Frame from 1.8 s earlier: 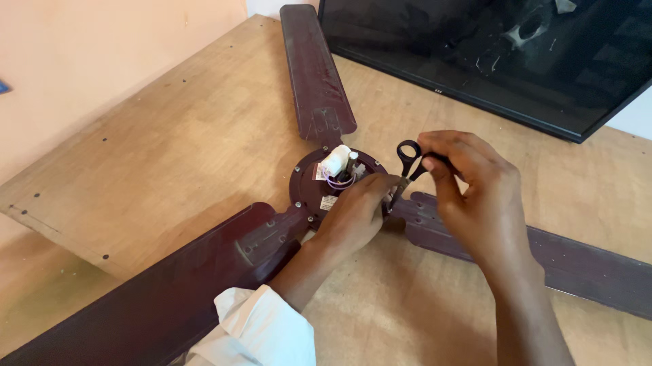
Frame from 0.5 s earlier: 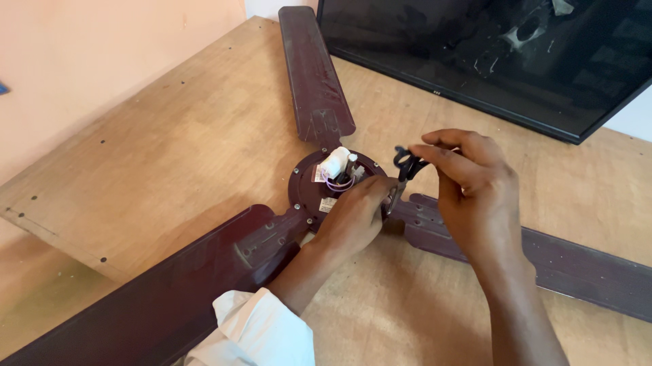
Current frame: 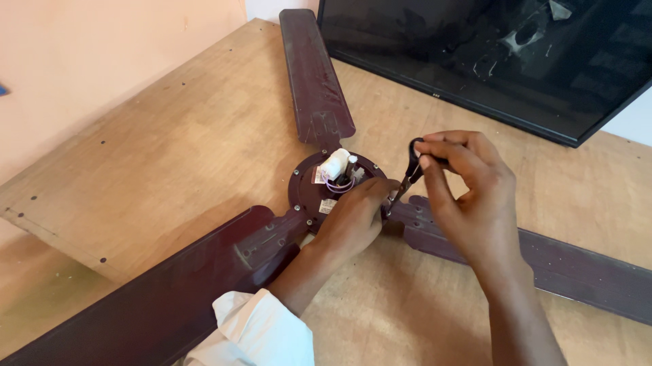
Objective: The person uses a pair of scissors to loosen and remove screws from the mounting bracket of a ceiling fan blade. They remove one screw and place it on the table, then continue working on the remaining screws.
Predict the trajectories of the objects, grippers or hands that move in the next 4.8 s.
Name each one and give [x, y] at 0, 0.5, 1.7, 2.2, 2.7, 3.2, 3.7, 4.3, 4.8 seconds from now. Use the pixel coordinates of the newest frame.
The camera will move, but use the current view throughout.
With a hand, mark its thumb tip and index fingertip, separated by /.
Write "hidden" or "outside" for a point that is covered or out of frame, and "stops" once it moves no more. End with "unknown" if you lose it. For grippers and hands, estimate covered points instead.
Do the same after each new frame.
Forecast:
black-handled scissors: [410, 176] [407, 181] [405, 182] [420, 170] [414, 182] [417, 175] [413, 179] [423, 177] [419, 181]
right hand: [426, 158]/[419, 143] [435, 169]/[411, 152] [452, 185]/[413, 149] [413, 171]/[418, 141] [445, 170]/[421, 154] [420, 163]/[421, 152] [450, 171]/[424, 145] [417, 188]/[421, 158] [449, 170]/[431, 149]

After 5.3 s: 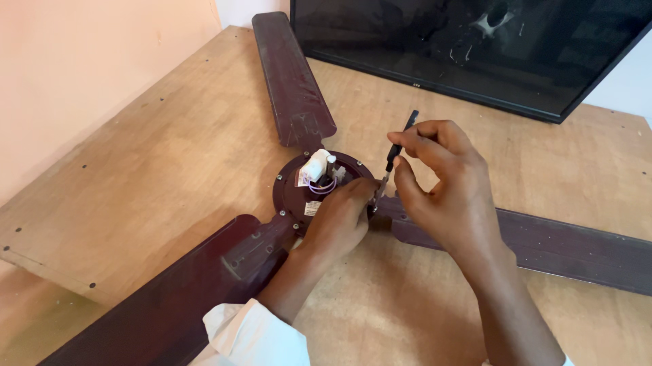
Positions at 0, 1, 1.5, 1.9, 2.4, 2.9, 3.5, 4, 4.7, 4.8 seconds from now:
right hand: [401, 162]/[395, 136] [392, 157]/[402, 138] [422, 165]/[390, 144] [381, 165]/[392, 143] [407, 161]/[383, 135] [405, 172]/[403, 144] [422, 160]/[393, 147] [396, 158]/[403, 117] [404, 179]/[397, 144] [391, 160]/[393, 138]

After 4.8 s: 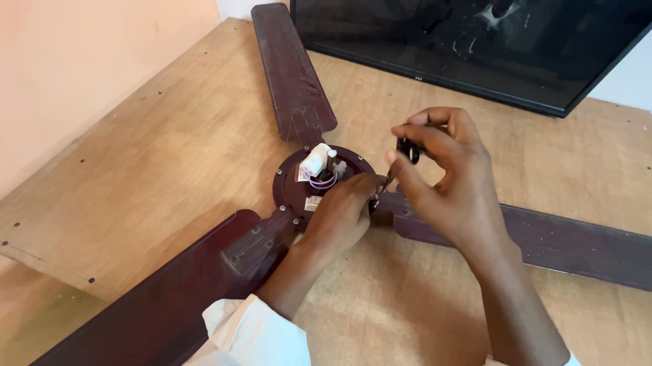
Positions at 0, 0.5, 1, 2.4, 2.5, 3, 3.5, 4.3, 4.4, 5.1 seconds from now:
black-handled scissors: [403, 155] [406, 170] [397, 175] [481, 179] [479, 179] [468, 173] [443, 158] [388, 178] [384, 179] [425, 160]
small metal screw: [375, 203] [374, 205] hidden [424, 311] stops
left hand: [360, 203]/[383, 183] [361, 205]/[383, 183] [364, 211]/[386, 192] [417, 311]/[411, 312] [419, 315]/[414, 316] [435, 307]/[416, 285] [405, 201]/[380, 195] [382, 187]/[338, 131] [380, 184]/[319, 127] [388, 180]/[392, 168]
right hand: [394, 153]/[395, 131] [426, 149]/[408, 128] [425, 154]/[409, 149] [540, 131]/[520, 131] [529, 132]/[514, 133] [505, 134]/[488, 120] [518, 119]/[519, 109] [424, 189]/[440, 193] [417, 192]/[431, 192] [448, 135]/[453, 116]

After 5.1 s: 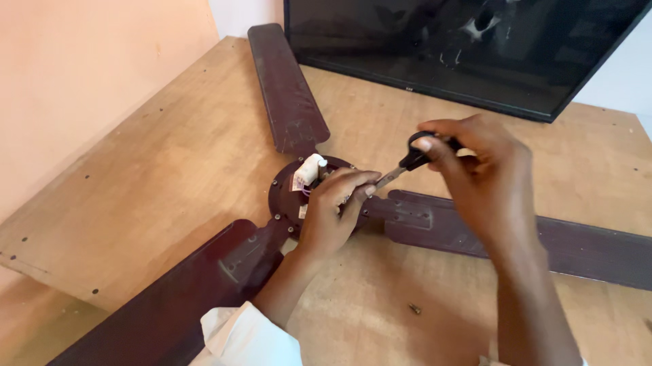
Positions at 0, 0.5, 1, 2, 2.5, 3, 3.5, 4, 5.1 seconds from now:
black-handled scissors: [403, 167] [386, 164] [381, 167] [379, 158] stops
right hand: [421, 142]/[425, 125] [390, 149]/[391, 132] [388, 150]/[387, 134] [382, 151]/[379, 121] [381, 154]/[377, 130] [389, 153]/[382, 137] stops

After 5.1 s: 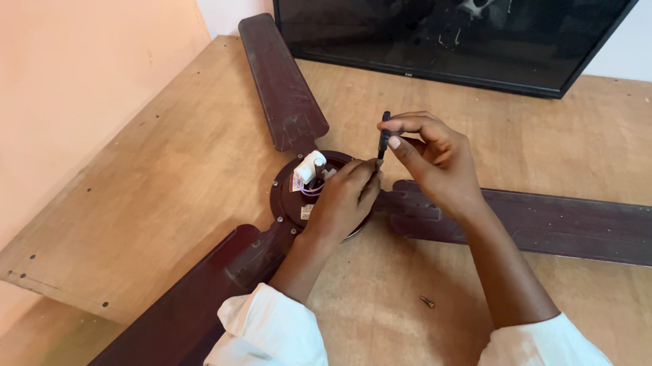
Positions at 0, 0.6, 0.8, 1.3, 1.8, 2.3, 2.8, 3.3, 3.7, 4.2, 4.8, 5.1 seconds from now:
left hand: [378, 177]/[379, 163] [380, 178]/[379, 163] [380, 179]/[380, 166] [380, 181]/[376, 180] [363, 190]/[371, 181] [366, 189]/[371, 181] [371, 184]/[374, 181] [368, 189]/[371, 186] [374, 182]/[372, 185] [366, 186]/[373, 182] [366, 182]/[374, 173] [367, 184]/[374, 175]
right hand: [394, 142]/[385, 127] [392, 141]/[383, 125] [388, 142]/[385, 126] [389, 139]/[387, 125] [389, 135]/[385, 123] [400, 130]/[390, 132] [411, 134]/[388, 119] [372, 149]/[385, 124] [371, 145]/[379, 133] [404, 141]/[388, 101] [427, 145]/[385, 111] [429, 142]/[391, 117]

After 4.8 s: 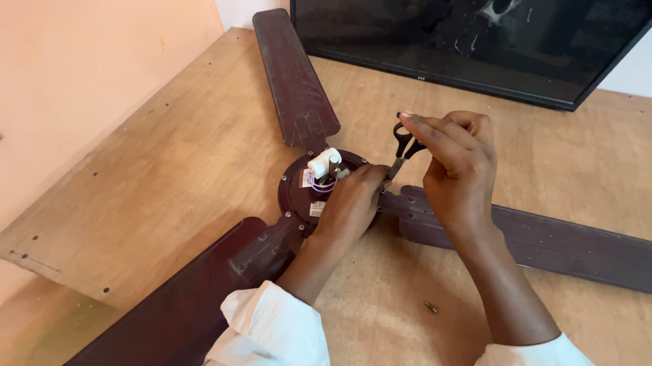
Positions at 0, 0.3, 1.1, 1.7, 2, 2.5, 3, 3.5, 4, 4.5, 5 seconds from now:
right hand: [444, 152]/[405, 115] [447, 149]/[410, 121] [416, 160]/[411, 144] [418, 140]/[410, 131] [437, 145]/[402, 127] [402, 139]/[410, 120] [405, 144]/[420, 93] [417, 139]/[417, 93] [435, 138]/[412, 114] [435, 131]/[420, 126] [431, 132]/[435, 123]

